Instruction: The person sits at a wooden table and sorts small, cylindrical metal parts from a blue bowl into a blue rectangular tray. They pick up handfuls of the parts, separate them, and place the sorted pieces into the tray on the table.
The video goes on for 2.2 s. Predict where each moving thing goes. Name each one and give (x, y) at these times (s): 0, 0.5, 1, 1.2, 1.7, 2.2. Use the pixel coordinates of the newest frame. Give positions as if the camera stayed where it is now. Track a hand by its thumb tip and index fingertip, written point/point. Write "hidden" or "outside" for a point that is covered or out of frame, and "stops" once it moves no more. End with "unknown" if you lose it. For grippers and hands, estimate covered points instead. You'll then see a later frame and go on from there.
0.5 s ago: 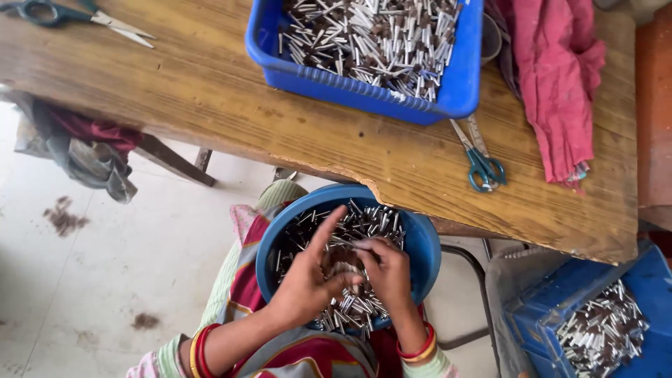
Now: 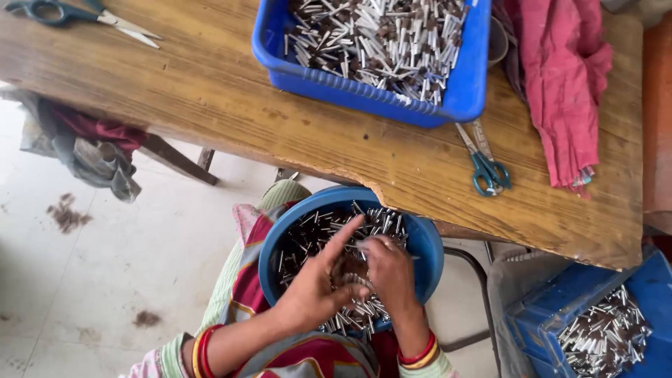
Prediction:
metal comb: (360, 247) (349, 250) (347, 274) (348, 266) (352, 245) (352, 245)
bunch of small metal tubes with brown bristles: (350, 274) (339, 268) (335, 262) (339, 266) (342, 267) (352, 270)
left hand: (359, 291)/(352, 215) (351, 281)/(340, 213) (353, 283)/(338, 216) (358, 279)/(357, 246) (353, 271)/(351, 245) (340, 286)/(346, 258)
right hand: (369, 251)/(363, 245) (368, 251)/(363, 246) (370, 260)/(366, 255) (352, 263)/(346, 249) (326, 304)/(346, 241) (361, 254)/(371, 262)

